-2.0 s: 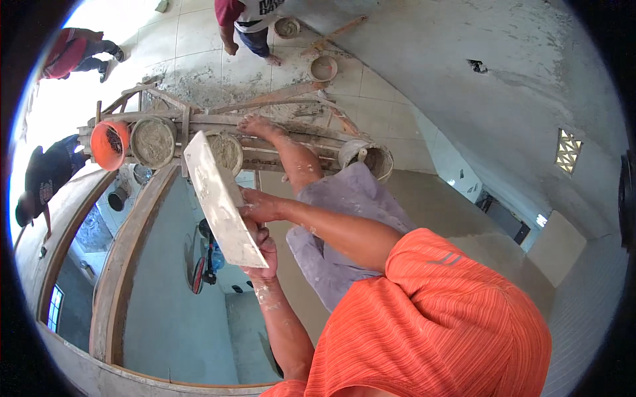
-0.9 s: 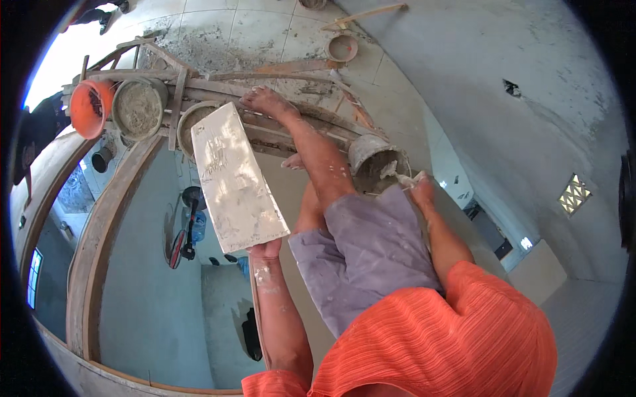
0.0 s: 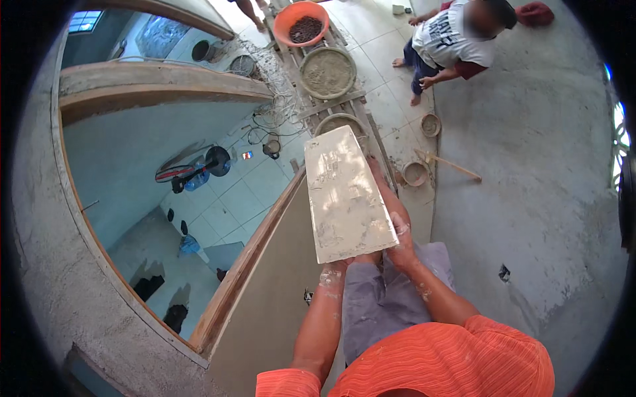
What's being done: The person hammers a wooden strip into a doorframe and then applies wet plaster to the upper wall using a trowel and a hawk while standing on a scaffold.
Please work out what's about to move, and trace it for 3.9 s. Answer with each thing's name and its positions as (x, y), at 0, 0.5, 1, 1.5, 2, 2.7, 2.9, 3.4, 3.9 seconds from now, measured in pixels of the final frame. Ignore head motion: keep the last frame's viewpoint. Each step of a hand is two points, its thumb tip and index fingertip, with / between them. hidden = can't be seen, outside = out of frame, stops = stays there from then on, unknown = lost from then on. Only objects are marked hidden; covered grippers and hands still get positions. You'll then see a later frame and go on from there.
rectangular plastering float: (348, 196) (347, 204) (345, 204) (392, 184) (378, 198) (387, 185) (400, 163) (390, 201) (390, 192)
small pointed trowel: (380, 220) (362, 165) (353, 162) (311, 187) (326, 176) (334, 204) (335, 208) (309, 167) (313, 188)
left hand: (323, 225)/(342, 210) (324, 237)/(339, 223) (350, 240)/(346, 225) (335, 222)/(329, 208) (343, 221)/(332, 204) (328, 240)/(315, 223) (328, 246)/(316, 232) (329, 211)/(314, 203) (313, 228)/(307, 214)
right hand: (374, 229)/(381, 226) (373, 223)/(366, 214) (365, 214)/(356, 211) (393, 190)/(387, 185) (381, 202)/(374, 197) (394, 187)/(388, 182) (410, 172)/(403, 167) (395, 197)/(387, 192) (397, 191)/(389, 188)

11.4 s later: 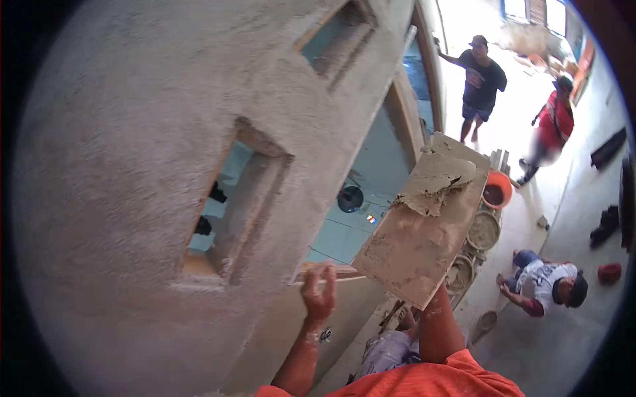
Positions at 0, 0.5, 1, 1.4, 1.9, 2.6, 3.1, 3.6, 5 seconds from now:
rectangular plastering float: hidden hidden (263, 187) (68, 199) (86, 307) (59, 280) hidden (62, 260) outside
left hand: (332, 274)/(327, 265) (125, 376)/(110, 382) (126, 368)/(107, 365) (112, 382)/(97, 382) (112, 379)/(98, 378) (109, 380)/(94, 378) (109, 379)/(96, 375) (114, 378)/(100, 375) (112, 380)/(102, 381)

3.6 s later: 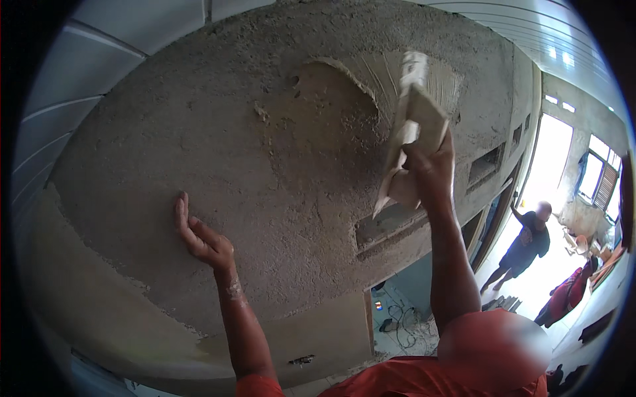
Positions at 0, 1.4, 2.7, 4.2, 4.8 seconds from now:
rectangular plastering float: (410, 134) (478, 115) (380, 142) (345, 215) (360, 37)
left hand: (194, 221)/(180, 202) (191, 219)/(169, 208) (188, 222)/(174, 204) (197, 217)/(181, 200) (200, 217)/(181, 201)
right hand: (397, 151)/(418, 130) (481, 112)/(478, 114) (381, 169)/(393, 150) (357, 222)/(353, 191) (385, 46)/(369, 24)

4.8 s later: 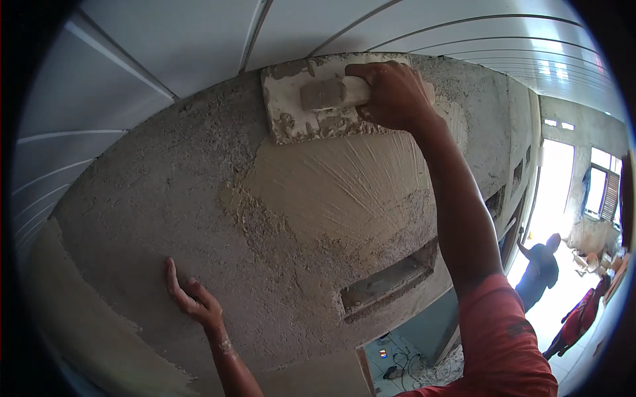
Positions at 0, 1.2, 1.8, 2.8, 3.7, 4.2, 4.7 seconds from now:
rectangular plastering float: (338, 96) (288, 151) (392, 121) (338, 137) (363, 91) (436, 90) (393, 139)
left hand: (188, 278)/(171, 262) (200, 273)/(181, 257) (195, 275)/(177, 259) stops
right hand: (365, 104)/(346, 80) (301, 163)/(319, 134) (398, 138)/(410, 116) (356, 142)/(368, 121) (386, 93)/(365, 59) (454, 98)/(444, 69) (403, 140)/(406, 125)

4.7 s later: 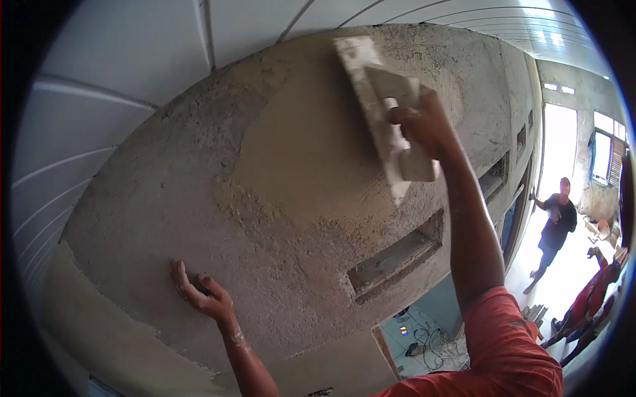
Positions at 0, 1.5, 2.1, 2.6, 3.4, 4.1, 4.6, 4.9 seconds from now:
rectangular plastering float: (383, 114) (239, 168) (251, 184) (428, 114) (216, 191) (306, 242) (331, 144) (262, 255)
right hand: (393, 114)/(395, 98) (262, 170)/(270, 132) (277, 175)/(265, 144) (428, 107)/(436, 93) (232, 196)/(240, 148) (323, 244)/(324, 208) (341, 146)/(344, 120) (271, 253)/(254, 224)

